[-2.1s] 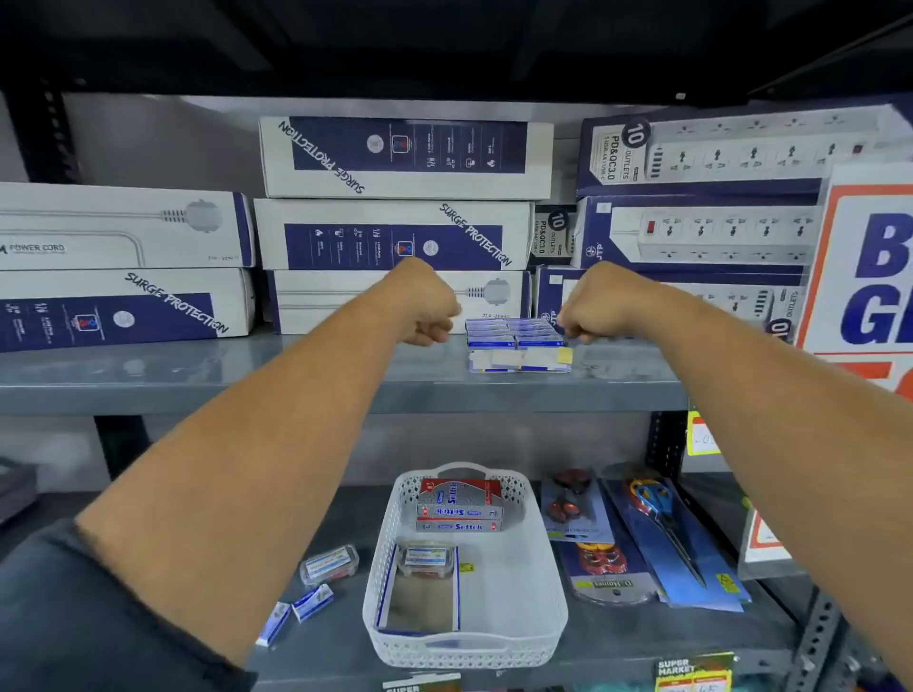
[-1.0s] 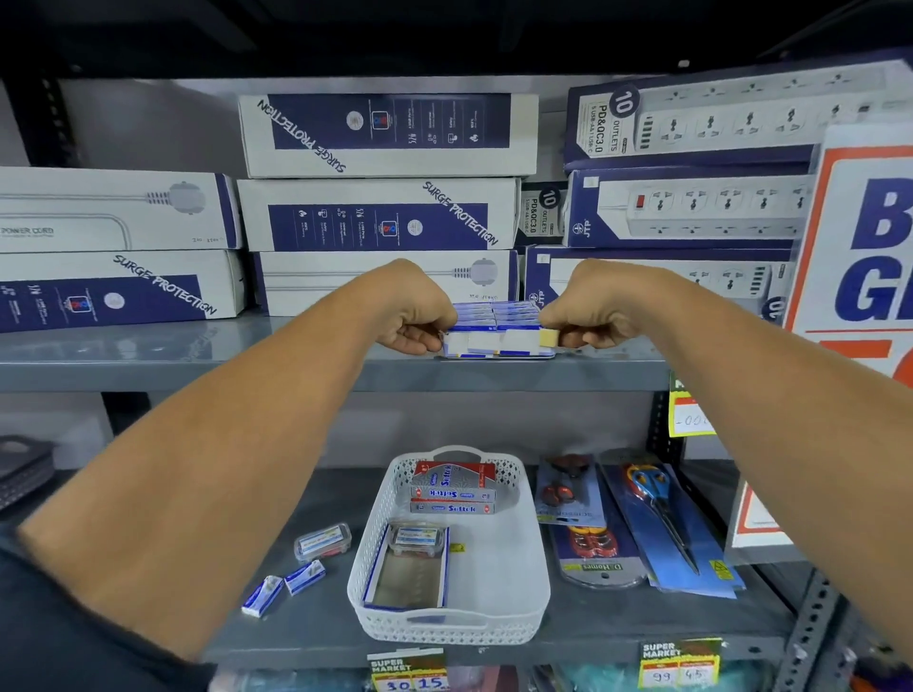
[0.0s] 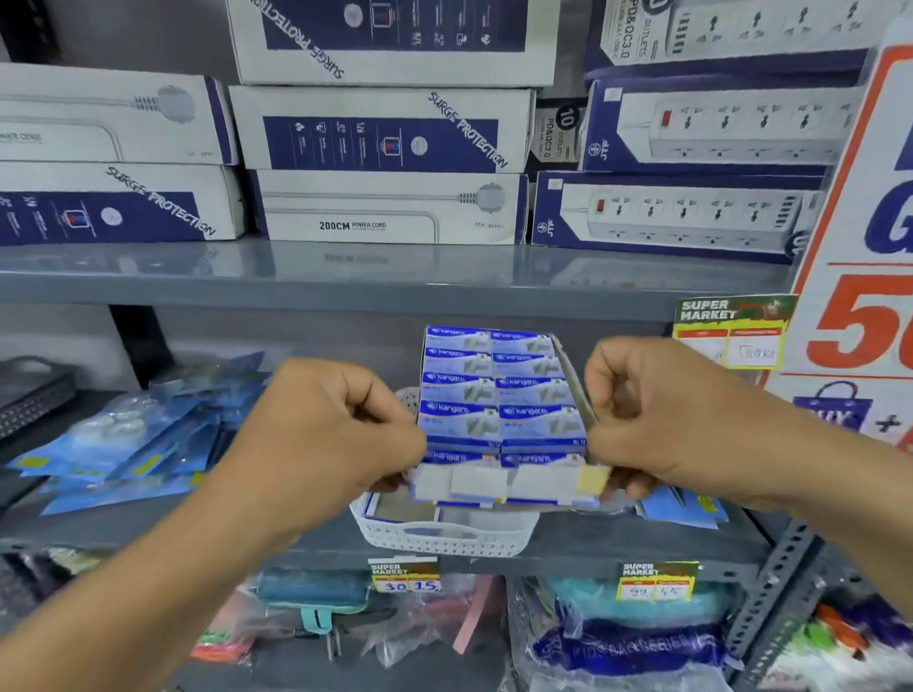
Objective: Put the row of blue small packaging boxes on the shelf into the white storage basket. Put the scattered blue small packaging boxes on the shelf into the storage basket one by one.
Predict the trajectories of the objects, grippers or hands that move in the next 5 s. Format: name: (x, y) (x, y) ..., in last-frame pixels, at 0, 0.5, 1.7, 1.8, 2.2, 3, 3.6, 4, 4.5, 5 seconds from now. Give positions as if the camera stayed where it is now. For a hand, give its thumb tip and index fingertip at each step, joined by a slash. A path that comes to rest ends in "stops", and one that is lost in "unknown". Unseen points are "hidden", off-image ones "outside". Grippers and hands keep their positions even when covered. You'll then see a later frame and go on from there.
tray of blue staple boxes: (502, 414) (488, 465) (480, 491) stops
small blue staple box: (275, 503) (275, 503) (275, 503) (275, 503) (275, 503) (276, 497) (270, 504) (297, 481) (462, 498) (468, 516)
small blue staple box: (312, 489) (312, 489) (312, 489) (312, 489) (312, 489) (312, 489) (308, 491) (375, 433) (510, 504) (497, 508)
left hand: (413, 449)/(411, 450) (432, 493)/(438, 498) (440, 503)/(442, 496) (436, 502)/(442, 498) (367, 477)/(364, 476) (284, 515)/(269, 512) (258, 518)/(253, 521) (287, 492)/(297, 486) (453, 503)/(460, 488) (450, 513)/(453, 497)
right hand: (583, 440)/(601, 415) (552, 487)/(541, 473) (530, 499)/(510, 479) (532, 497)/(511, 476) (501, 487)/(493, 478) (386, 451)/(386, 450) (326, 481)/(313, 478) (385, 443)/(380, 431) (523, 508)/(510, 491) (526, 508)/(528, 504)

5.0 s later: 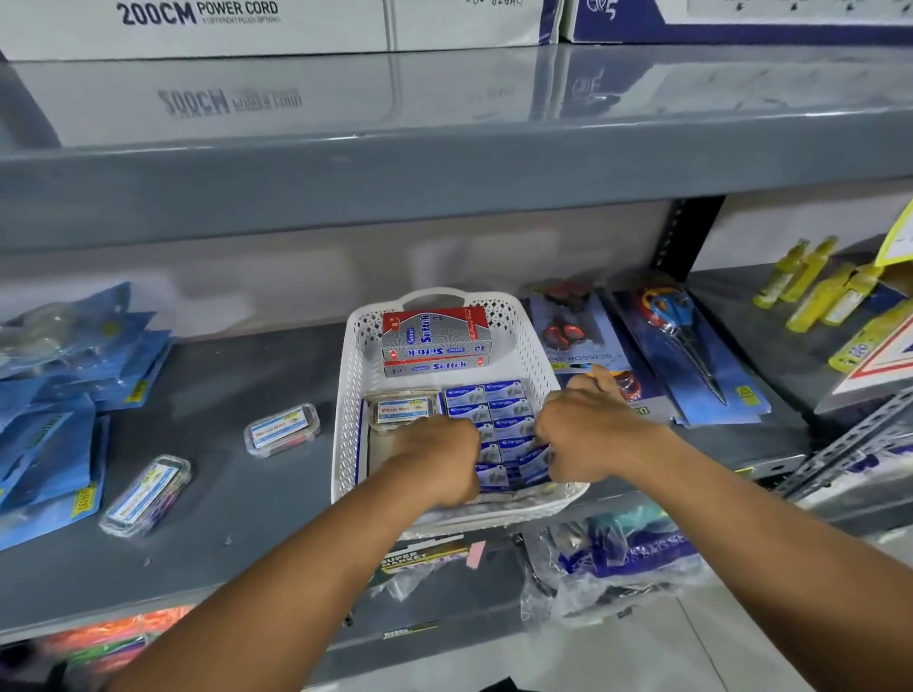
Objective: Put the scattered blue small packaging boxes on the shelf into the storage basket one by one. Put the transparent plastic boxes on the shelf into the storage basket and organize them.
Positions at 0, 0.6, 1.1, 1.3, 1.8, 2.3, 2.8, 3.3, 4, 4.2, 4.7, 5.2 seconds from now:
clear plastic box with label: (281, 429) (281, 429) (281, 429) (281, 429) (281, 429) (281, 429) (281, 429) (286, 429) (282, 390) (374, 384) (401, 444) (399, 446)
left hand: (470, 479)/(464, 452) (473, 481)/(463, 472) (468, 483)/(464, 476) (466, 481)/(463, 475) (433, 428)/(432, 425) (298, 486)/(297, 490) (276, 575)/(237, 545) (281, 578)/(242, 545) stops
right hand: (568, 457)/(575, 455) (550, 455)/(525, 431) (542, 460)/(542, 467) (542, 464)/(544, 469) (525, 435)/(517, 412) (487, 476)/(483, 458) (386, 414)/(374, 399) (319, 448)/(311, 416) (297, 416)/(304, 384) (394, 408)/(389, 379) (419, 468)/(406, 422) (270, 429)/(246, 401)

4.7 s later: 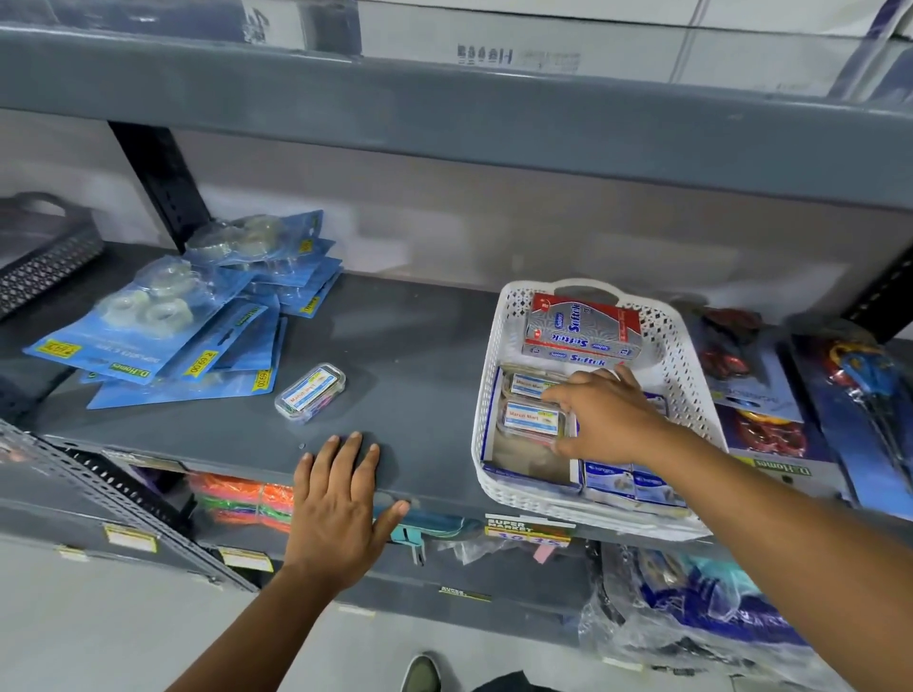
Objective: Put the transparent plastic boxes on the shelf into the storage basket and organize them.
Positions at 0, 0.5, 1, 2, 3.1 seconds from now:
clear plastic box with label: (310, 391) (310, 391) (319, 387) (532, 452) (531, 458)
right hand: (547, 447)/(540, 401) (426, 368)/(410, 337) (346, 384)/(322, 368) (545, 477)/(541, 427) (575, 450)/(603, 391)

